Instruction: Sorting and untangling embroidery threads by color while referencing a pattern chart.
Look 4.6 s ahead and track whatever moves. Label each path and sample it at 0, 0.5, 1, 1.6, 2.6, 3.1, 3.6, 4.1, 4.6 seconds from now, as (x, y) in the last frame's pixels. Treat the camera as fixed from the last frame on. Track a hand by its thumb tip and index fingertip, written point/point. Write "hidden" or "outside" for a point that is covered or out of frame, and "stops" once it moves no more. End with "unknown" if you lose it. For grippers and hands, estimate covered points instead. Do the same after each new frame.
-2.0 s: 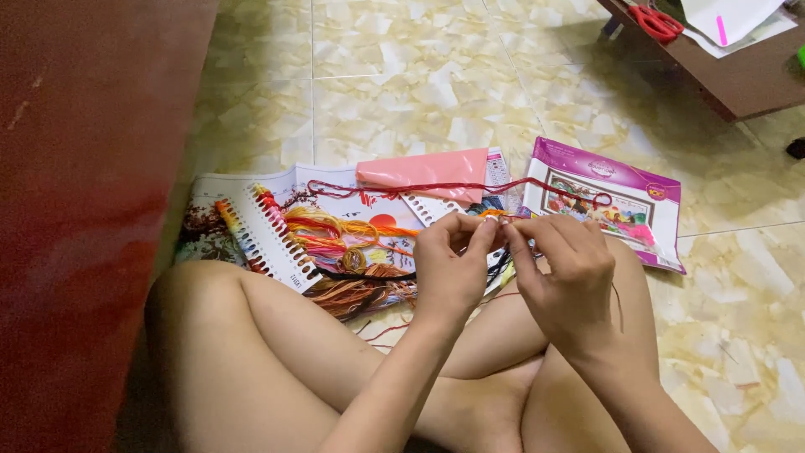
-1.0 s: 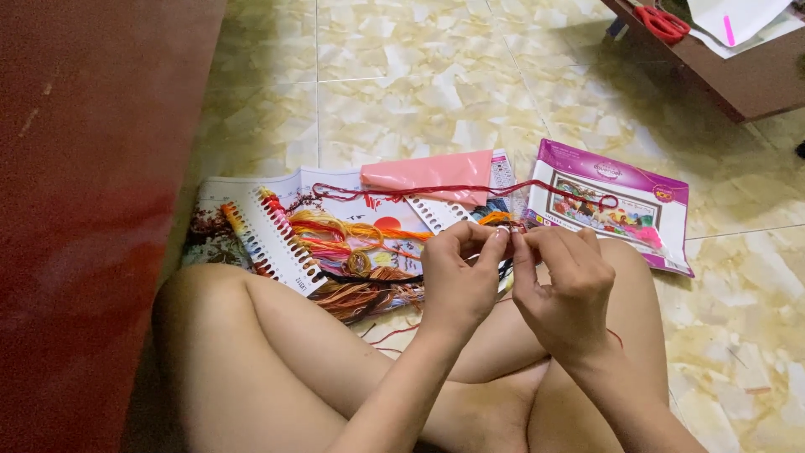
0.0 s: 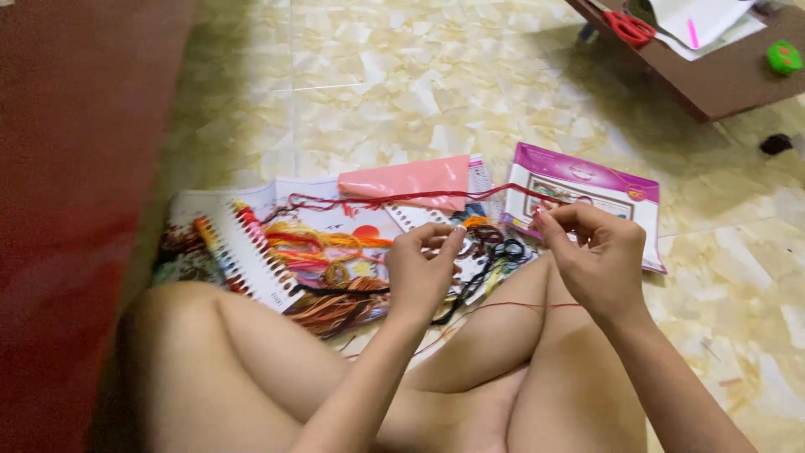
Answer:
single red embroidery thread with needle: (522, 305) (465, 337) (462, 369) (509, 321) (544, 208) (544, 322) (545, 331) (545, 323) (521, 320)
left hand: (459, 233)/(458, 234) (407, 206)/(401, 208) (410, 190)/(418, 181) (496, 219)/(495, 215) (360, 218)/(366, 218) (287, 223)/(296, 225) (370, 236)/(365, 228) (518, 237)/(519, 243) (462, 219)/(467, 227)
right hand: (541, 219)/(535, 223) (515, 241)/(509, 248) (479, 231)/(473, 236) (515, 220)/(511, 227) (595, 215)/(596, 221) (602, 209)/(599, 207) (598, 200)/(593, 203) (548, 226)/(544, 225) (549, 228)/(548, 228)

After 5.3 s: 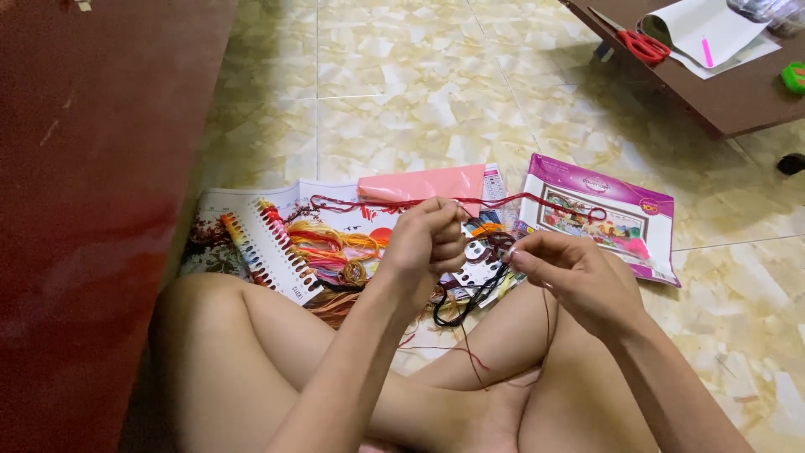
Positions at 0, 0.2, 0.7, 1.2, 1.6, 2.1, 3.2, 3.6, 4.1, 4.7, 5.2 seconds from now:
single red embroidery thread with needle: (546, 321) (489, 329) (512, 344) (522, 339) (536, 329) (480, 313) (504, 346) (456, 351) (419, 355) (415, 341) (407, 343)
left hand: (452, 203)/(459, 212) (473, 215)/(479, 225) (463, 219)/(473, 230) (455, 214)/(464, 224) (454, 216)/(465, 224) (396, 228)/(406, 236) (553, 303)/(503, 229) (505, 261)/(512, 287) (489, 284)/(479, 318) (440, 238)/(438, 270) (435, 254)/(429, 281)
right hand: (515, 257)/(508, 258) (508, 255)/(477, 265) (501, 237)/(484, 253) (495, 245)/(494, 250) (508, 235)/(506, 237) (572, 221)/(563, 217) (509, 246)/(507, 253) (541, 233)/(537, 240) (536, 246)/(529, 245) (575, 232)/(571, 233) (635, 209)/(643, 204)

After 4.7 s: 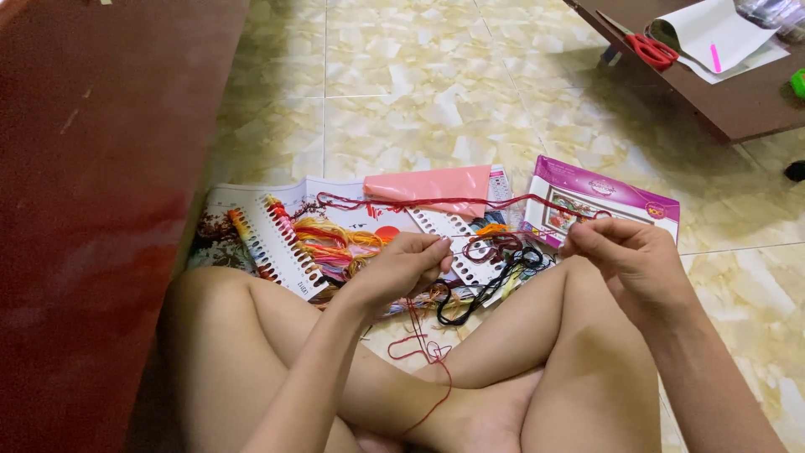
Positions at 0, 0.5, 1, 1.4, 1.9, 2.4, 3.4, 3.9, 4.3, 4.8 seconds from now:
single red embroidery thread with needle: (420, 340) (412, 342) (536, 263) (540, 265) (521, 269) (511, 271) (528, 331) (508, 333) (504, 353) (508, 349)
left hand: (446, 238)/(444, 270) (441, 255)/(435, 280) (390, 243)/(387, 267) (357, 238)/(362, 254) (323, 236)/(326, 254) (255, 226)/(263, 235) (439, 229)/(459, 230) (479, 243)/(493, 242) (502, 256)/(484, 231) (496, 234)/(485, 220)
right hand: (581, 235)/(577, 236) (642, 214)/(650, 209) (741, 238)/(722, 242) (752, 252)/(741, 258) (757, 255)/(737, 259) (744, 267)/(729, 273) (605, 216)/(584, 230) (505, 233)/(497, 223) (504, 226)/(497, 231) (495, 233)/(501, 241)

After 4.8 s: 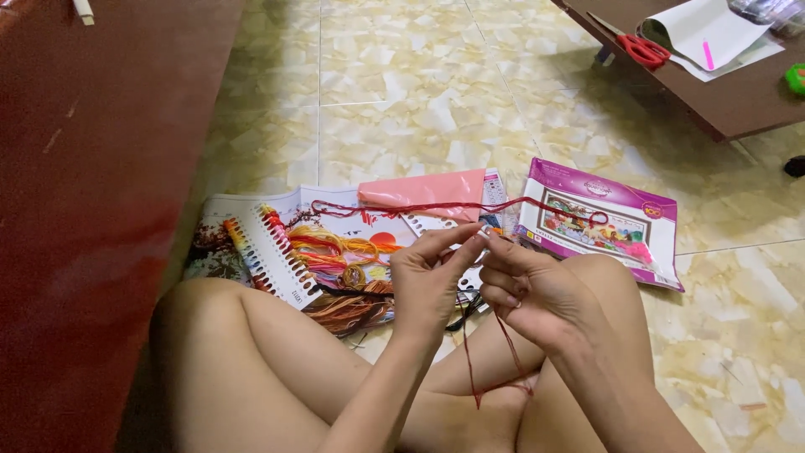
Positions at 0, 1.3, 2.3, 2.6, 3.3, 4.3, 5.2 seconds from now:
single red embroidery thread with needle: (503, 352) (519, 363) (526, 385) (531, 364) (502, 358) (482, 360) (482, 359)
left hand: (488, 236)/(476, 221) (482, 246)/(481, 249) (462, 242)/(468, 247) (481, 271)/(488, 275) (489, 250)/(482, 241) (467, 257)/(455, 255) (443, 280)/(457, 276)
right hand: (487, 234)/(494, 243) (499, 237)/(494, 238) (506, 267)/(494, 268) (534, 216)/(534, 223) (493, 254)/(486, 254) (502, 235)/(482, 243) (480, 272)/(476, 282)

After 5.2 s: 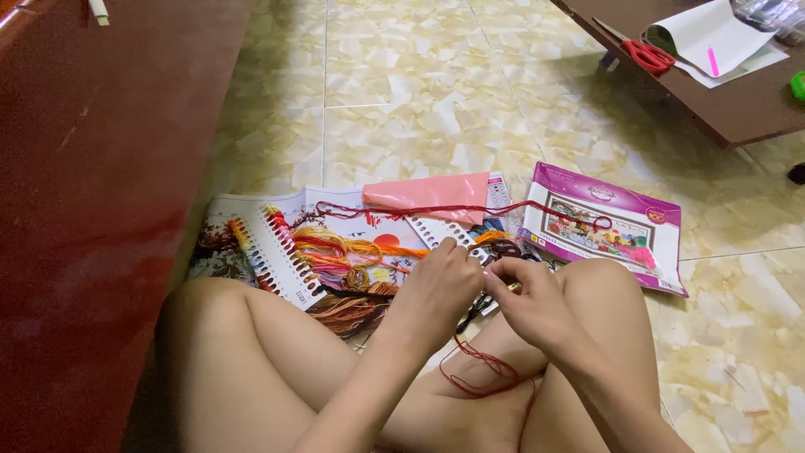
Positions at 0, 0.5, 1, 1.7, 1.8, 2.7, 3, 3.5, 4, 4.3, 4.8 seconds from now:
single red embroidery thread with needle: (484, 362) (482, 366) (507, 353) (509, 349) (509, 349) (516, 349) (503, 360) (677, 271) (416, 373) (497, 262) (499, 255)
left hand: (446, 282)/(460, 278) (458, 282)/(470, 282) (489, 253)/(479, 261) (491, 262)/(495, 259) (489, 262)/(495, 259) (524, 241)/(519, 246) (502, 260)/(499, 273) (239, 238)/(254, 249) (501, 274)/(530, 277) (382, 227)/(392, 224) (318, 223)/(327, 219)
right hand: (483, 275)/(478, 285) (489, 284)/(483, 285) (488, 239)/(489, 243) (501, 239)/(508, 240) (503, 239)/(510, 241) (522, 226)/(527, 225) (576, 211)/(574, 223) (733, 231)/(751, 236) (551, 237)/(553, 235) (619, 231)/(632, 220) (699, 208)/(696, 214)

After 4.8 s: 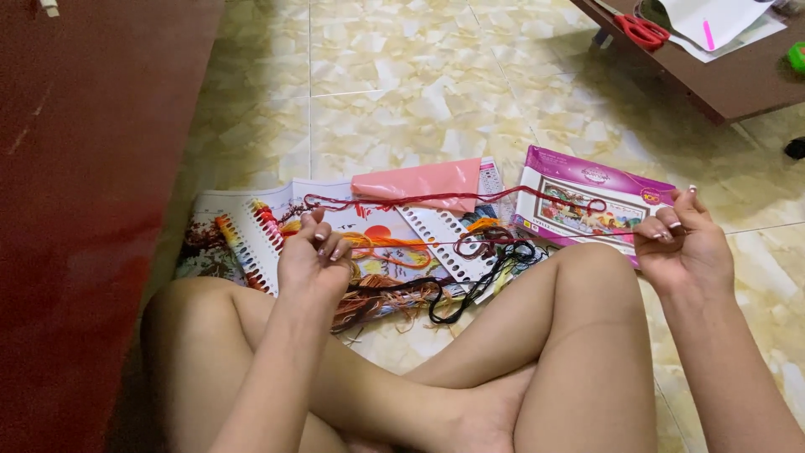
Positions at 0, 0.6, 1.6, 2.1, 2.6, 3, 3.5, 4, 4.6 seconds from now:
single red embroidery thread with needle: (491, 242) (512, 254) (528, 287) (495, 246) (489, 246) (489, 256) (476, 271) (469, 275) (457, 261)
left hand: (306, 215)/(315, 211) (254, 227)/(265, 219) (500, 264)/(565, 298) (334, 210)/(343, 203) (282, 204)/(292, 203) (271, 206)/(281, 202) (243, 210)/(253, 207) (218, 226)/(226, 220) (196, 240)/(196, 235)
right hand: (692, 187)/(689, 193) (727, 224)/(743, 220) (549, 212)/(550, 207) (643, 210)/(641, 209) (717, 230)/(712, 232) (710, 255)/(707, 255) (711, 289)/(708, 287) (712, 285)/(706, 282) (719, 276)/(725, 272)

